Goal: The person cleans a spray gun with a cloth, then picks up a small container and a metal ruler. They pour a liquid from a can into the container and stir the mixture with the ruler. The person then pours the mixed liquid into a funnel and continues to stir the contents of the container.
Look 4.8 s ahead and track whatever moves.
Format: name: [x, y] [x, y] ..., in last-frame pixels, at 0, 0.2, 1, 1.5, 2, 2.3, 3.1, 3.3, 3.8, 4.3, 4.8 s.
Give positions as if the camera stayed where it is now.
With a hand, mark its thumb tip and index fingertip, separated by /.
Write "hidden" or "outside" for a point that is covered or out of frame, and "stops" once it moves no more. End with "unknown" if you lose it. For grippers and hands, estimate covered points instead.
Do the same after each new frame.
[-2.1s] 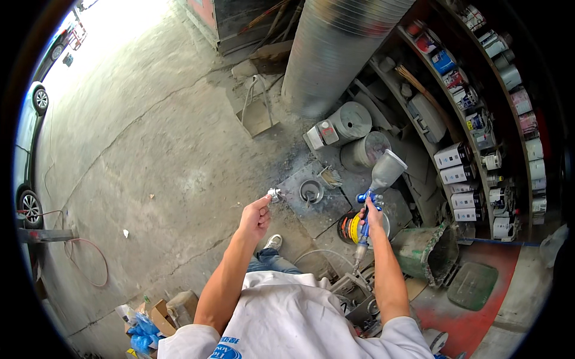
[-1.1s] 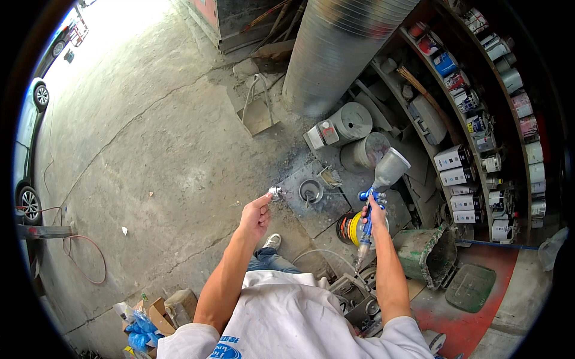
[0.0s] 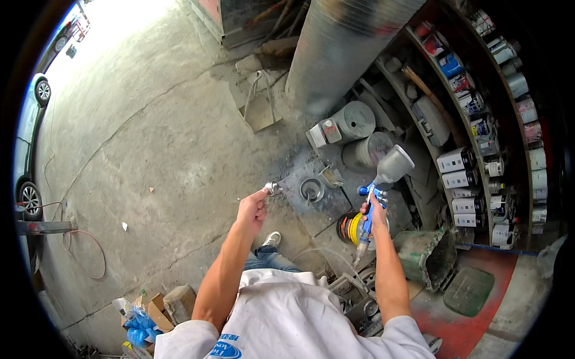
blue spray gun with grey cup: [376, 186] [377, 185] [370, 186] [367, 184] [352, 210] [354, 246] outside outside outside outside outside
silver spray gun air cap: [271, 188] [273, 189] [279, 186] [289, 196] [317, 221] [318, 246] outside outside outside outside outside
left hand: [266, 189]/[266, 194] [266, 188]/[268, 191] [269, 185]/[268, 192] [283, 194]/[286, 192] [316, 215]/[320, 214] [326, 241]/[328, 241] outside outside outside outside outside
right hand: [372, 191]/[369, 197] [370, 193]/[367, 198] [366, 196]/[359, 201] [363, 200]/[351, 201] [348, 235]/[338, 232] [344, 268]/[336, 264] outside outside outside outside outside

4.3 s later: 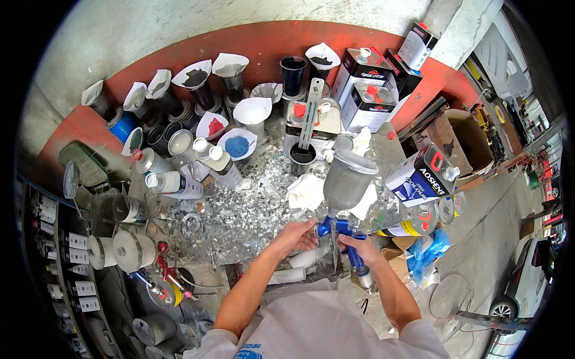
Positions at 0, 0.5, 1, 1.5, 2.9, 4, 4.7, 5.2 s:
blue spray gun with grey cup: [337, 213] [339, 216] [348, 223] [329, 220] [251, 222] [278, 243] [250, 222] [270, 227]
silver spray gun air cap: [314, 230] [314, 232] [318, 232] [295, 231] hidden hidden hidden hidden
white wiping cloth: [367, 193] [367, 193] [367, 193] [367, 193] [358, 178] [309, 265] [292, 213] [307, 201]
left hand: [312, 223]/[315, 224] [317, 235]/[321, 227] [312, 225]/[319, 234] [292, 222]/[303, 227] [253, 250]/[256, 260] [269, 259]/[264, 273] [243, 242]/[246, 259] [259, 248]/[258, 267]
right hand: [340, 236]/[340, 238] [343, 238]/[342, 240] [340, 246]/[340, 247] [321, 245]/[321, 243] [363, 183]/[358, 173] [280, 256]/[284, 248] [295, 245]/[292, 225] [320, 203]/[295, 203]

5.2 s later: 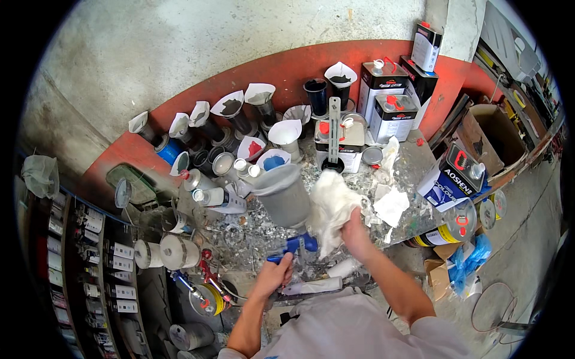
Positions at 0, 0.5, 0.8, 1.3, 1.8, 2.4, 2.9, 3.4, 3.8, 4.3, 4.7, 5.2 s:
blue spray gun with grey cup: [295, 229] [309, 254] [318, 277] [282, 268] [223, 245] [229, 246] stops
white wiping cloth: [332, 208] [335, 195] [300, 261] [309, 235] [357, 221] [372, 199] [377, 204] stops
left hand: [291, 253]/[290, 271] [309, 281]/[305, 287] [304, 294]/[305, 283] [289, 286]/[282, 285] [246, 267]/[247, 274] [251, 256]/[251, 261] [265, 295]/[256, 287] [286, 307]/[290, 301] [290, 312]/[288, 305] [281, 292]/[282, 292] [291, 299]/[294, 291] [293, 286]/[306, 295]
right hand: [344, 209]/[324, 212] [329, 199]/[312, 193] [312, 235]/[302, 245] [329, 235]/[317, 243] [360, 216]/[361, 218] [386, 225]/[387, 217] [351, 290]/[350, 284] [345, 299]/[346, 293] [343, 304]/[345, 297] [323, 304]/[324, 302] [307, 304]/[308, 295] [303, 298]/[305, 291]

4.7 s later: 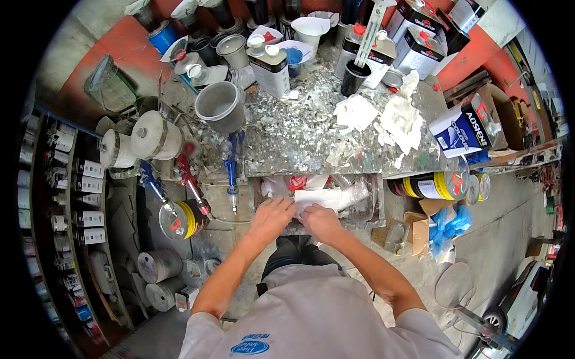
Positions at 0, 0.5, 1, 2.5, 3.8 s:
metal workbench drawer: [316, 199] [316, 199] [316, 199] [304, 197] [333, 177]
white paper paint strainer: [301, 208] [304, 212] [319, 179] [209, 95] [209, 95]
mixing cup of black paint: [355, 77] [355, 77] [355, 77] [355, 77] [351, 104]
metal mixing ruler: [372, 32] [372, 32] [372, 32] [372, 32] [384, 50]
left hand: [287, 213]/[292, 203] [291, 198]/[301, 213] [309, 184]/[314, 183] [295, 177]/[298, 184] [361, 127]/[348, 89]
right hand: [302, 224]/[304, 213] [302, 214]/[304, 206] [318, 197]/[322, 194] [246, 127]/[237, 102] [374, 56]/[374, 52]

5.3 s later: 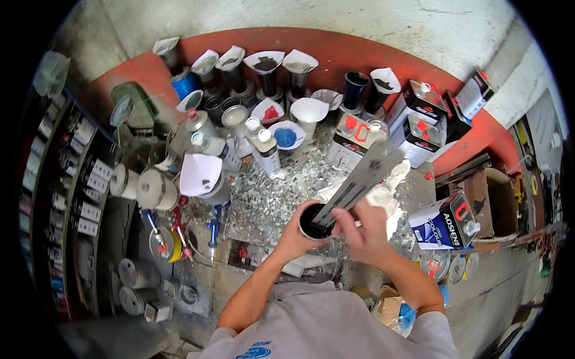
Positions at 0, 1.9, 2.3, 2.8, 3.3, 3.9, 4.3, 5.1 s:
mixing cup of black paint: [317, 222] [289, 226] [279, 228] [279, 226] [274, 230] [283, 237] [287, 238] [299, 187]
metal mixing ruler: [359, 182] [280, 166] [258, 176] [255, 170] [247, 176] [257, 184] [264, 184] [294, 145]
small white screw cap: [375, 127] [376, 128] [357, 162] [365, 174] [372, 185] stops
left hand: [329, 242]/[318, 202] [302, 246]/[291, 215] [294, 247]/[279, 219] [292, 244]/[280, 219] [288, 250]/[278, 226] [299, 254]/[289, 230] [303, 254]/[289, 228] [310, 202]/[296, 179]
right hand: [338, 211]/[339, 207] [381, 136]/[381, 126] [362, 160]/[363, 161] [363, 168]/[381, 141] [352, 127]/[366, 129] [350, 124]/[356, 124] [353, 125]/[355, 120] [357, 129]/[359, 121]

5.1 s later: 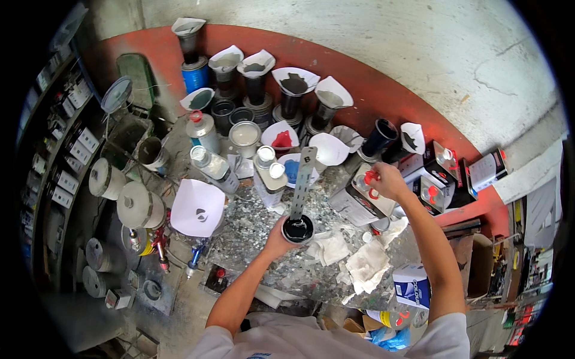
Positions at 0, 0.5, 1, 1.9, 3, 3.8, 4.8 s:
mixing cup of black paint: [297, 230] [285, 211] stops
metal mixing ruler: [303, 184] [282, 171] stops
red plastic spout plug: [370, 176] [373, 177] [373, 177] [369, 179] [372, 179] [371, 181] [388, 191]
left hand: [304, 246]/[295, 217] [296, 229]/[282, 199] [291, 226]/[277, 201] [368, 192]/[364, 178] stops
right hand: [371, 183]/[374, 174] [373, 183]/[376, 177] [374, 183]/[377, 177] [372, 182]/[374, 177] [371, 183]/[376, 177] [376, 177]/[382, 186] [390, 197]/[391, 192]

